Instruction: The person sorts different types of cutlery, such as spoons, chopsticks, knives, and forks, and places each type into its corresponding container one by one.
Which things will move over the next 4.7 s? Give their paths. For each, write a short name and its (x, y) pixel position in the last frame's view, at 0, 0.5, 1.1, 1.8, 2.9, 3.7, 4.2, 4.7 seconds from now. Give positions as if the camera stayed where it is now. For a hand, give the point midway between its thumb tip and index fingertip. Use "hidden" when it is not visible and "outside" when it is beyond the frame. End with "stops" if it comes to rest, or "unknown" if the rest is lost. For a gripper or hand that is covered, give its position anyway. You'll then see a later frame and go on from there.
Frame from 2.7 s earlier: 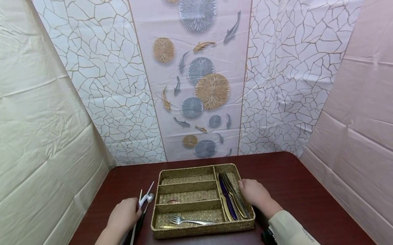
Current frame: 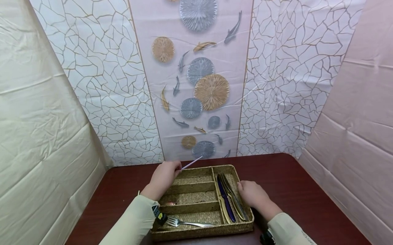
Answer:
lavender chopstick: (180, 171) (182, 177) (187, 180) (189, 180) (189, 184) stops
left hand: (186, 171) (187, 177) (190, 181) (191, 182) (178, 172) (142, 198) (137, 211) (137, 211)

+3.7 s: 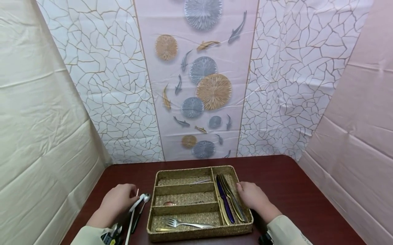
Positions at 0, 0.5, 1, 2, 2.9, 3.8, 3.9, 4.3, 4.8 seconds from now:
white-handled spoon: (133, 208) (133, 208) (133, 208) (150, 189) (182, 183) (190, 197) (190, 198) (190, 201) (189, 203)
left hand: (142, 197) (137, 209) (137, 210) (156, 190) (188, 183) (194, 197) (194, 197) (191, 197) (192, 201)

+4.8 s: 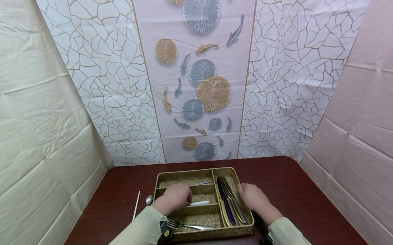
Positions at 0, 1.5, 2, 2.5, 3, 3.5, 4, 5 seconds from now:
black-handled spoon: (148, 203) (148, 203) (148, 203) (142, 211) (146, 200) (151, 183) (164, 184) (178, 190)
left hand: (192, 202) (156, 195) (150, 206) (149, 208) (150, 200) (157, 183) (169, 182) (183, 189)

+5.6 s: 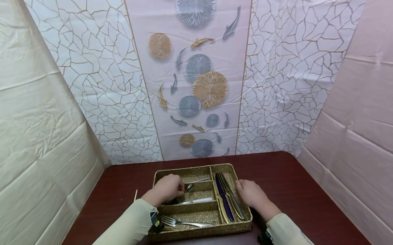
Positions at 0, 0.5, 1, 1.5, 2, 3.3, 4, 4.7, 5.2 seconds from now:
cream white chopstick: (136, 196) (136, 196) (136, 196) (136, 196) (136, 196) (137, 184) (157, 162) (168, 166) (176, 171)
left hand: (185, 193) (183, 195) (178, 186) (153, 189) (140, 206) (149, 176) (167, 158) (175, 167) (182, 171)

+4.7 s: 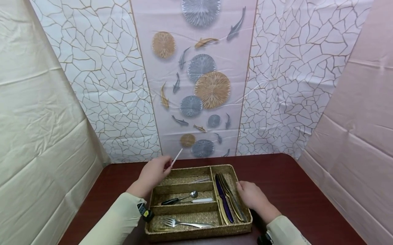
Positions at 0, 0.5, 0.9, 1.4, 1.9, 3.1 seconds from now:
cream white chopstick: (171, 166) (178, 171) (183, 177) (187, 181) stops
left hand: (176, 167) (183, 171) (189, 176) (192, 180) (192, 182) unknown

